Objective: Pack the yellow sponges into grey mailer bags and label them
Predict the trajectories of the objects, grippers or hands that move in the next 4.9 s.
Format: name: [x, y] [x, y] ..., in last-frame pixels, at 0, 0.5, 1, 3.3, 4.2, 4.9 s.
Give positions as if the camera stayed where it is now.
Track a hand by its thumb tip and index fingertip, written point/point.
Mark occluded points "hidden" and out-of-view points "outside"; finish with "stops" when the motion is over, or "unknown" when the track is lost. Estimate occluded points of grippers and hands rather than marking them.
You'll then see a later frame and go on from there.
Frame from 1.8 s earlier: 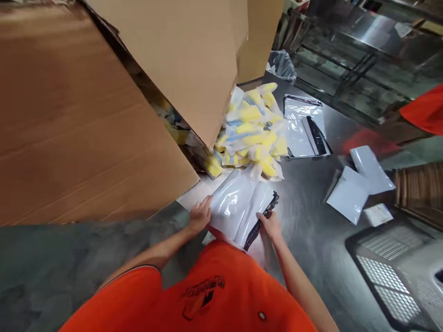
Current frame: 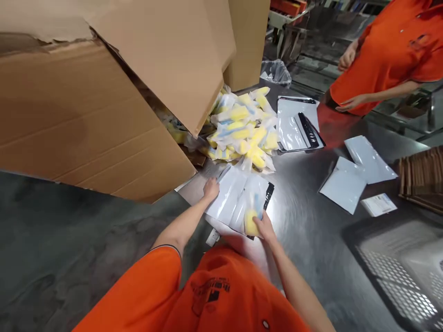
stack of grey mailer bags: [237, 198] [231, 196] [228, 192] [231, 189] stops
wrapped yellow sponge: [253, 214] [239, 199] [278, 222] hidden hidden hidden
grey mailer bag: hidden hidden [235, 195] [301, 242] [294, 248] [294, 242]
left hand: [217, 184]/[215, 180] [219, 175]/[219, 173] [239, 189]/[239, 183] [301, 248]/[309, 233] [264, 246]/[272, 247] [268, 223]/[260, 227]
right hand: [256, 219]/[256, 214] [243, 200]/[244, 191] [278, 227]/[279, 227] [289, 270]/[284, 270] [327, 280]/[329, 266] [318, 273]/[317, 289]

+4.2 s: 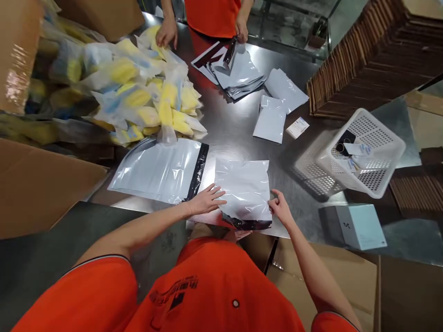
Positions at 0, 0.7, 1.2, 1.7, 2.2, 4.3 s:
grey mailer bag: [243, 193] [239, 188] [244, 190] [246, 187] [242, 187] [245, 184]
left hand: [216, 205]/[225, 202] [213, 185]/[207, 191] [236, 197]/[240, 185] [237, 197]/[239, 185] [230, 173]/[233, 180] [250, 209]/[256, 196]
right hand: [271, 202]/[272, 192] [262, 201]/[266, 212] [263, 206]/[264, 213] [227, 170]/[227, 169] [233, 174]/[234, 176] [378, 166]/[345, 154]

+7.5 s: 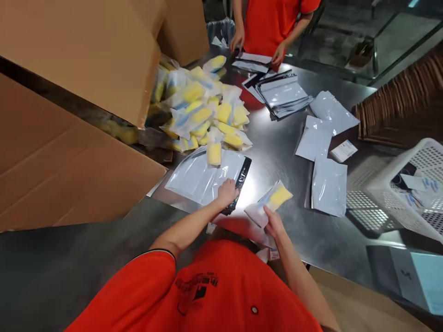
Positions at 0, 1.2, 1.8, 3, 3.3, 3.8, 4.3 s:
wrapped yellow sponge: [273, 201] [279, 195] [278, 209] [288, 222] [291, 226] [285, 226] hidden
grey mailer bag: [213, 180] [216, 180] [222, 181] [258, 196] [258, 197] [265, 199] [271, 200]
left hand: [236, 188]/[235, 185] [227, 176]/[224, 176] [246, 187]/[241, 183] [271, 213]/[270, 211] [270, 212]/[269, 213] [276, 210]/[278, 212] [285, 219]/[285, 223]
right hand: [264, 206]/[262, 205] [272, 209]/[271, 207] [273, 220]/[271, 216] unknown

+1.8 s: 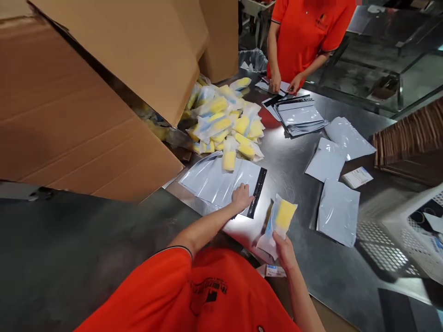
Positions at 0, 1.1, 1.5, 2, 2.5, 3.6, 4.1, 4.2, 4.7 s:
wrapped yellow sponge: [280, 222] [289, 238] [292, 243] [285, 242] hidden hidden hidden hidden hidden
grey mailer bag: [230, 185] [262, 206] [262, 207] [268, 210] [274, 211] [277, 214] [282, 214] [281, 216] [277, 212]
left hand: [251, 195]/[247, 190] [273, 226]/[272, 225] [272, 225]/[271, 227] [278, 223]/[280, 226] [285, 233]/[285, 237] [286, 247]/[285, 252] [267, 228]/[262, 234] [269, 238]/[263, 241] [245, 217]/[260, 214]

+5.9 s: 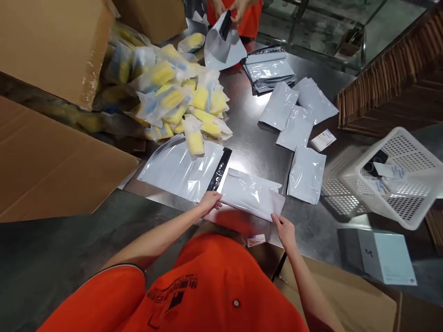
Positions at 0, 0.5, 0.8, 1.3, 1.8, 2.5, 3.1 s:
left hand: [224, 195]/[221, 198] [219, 195]/[219, 197] [220, 193]/[221, 193] [241, 202]/[244, 189] [237, 186]/[237, 186] [232, 181]/[231, 183] [232, 181]/[232, 184]
right hand: [273, 213]/[277, 226] [271, 212]/[273, 221] [268, 212]/[273, 224] [265, 193]/[266, 189] [236, 174]/[238, 176] [234, 176]/[236, 178] [234, 175]/[235, 179]

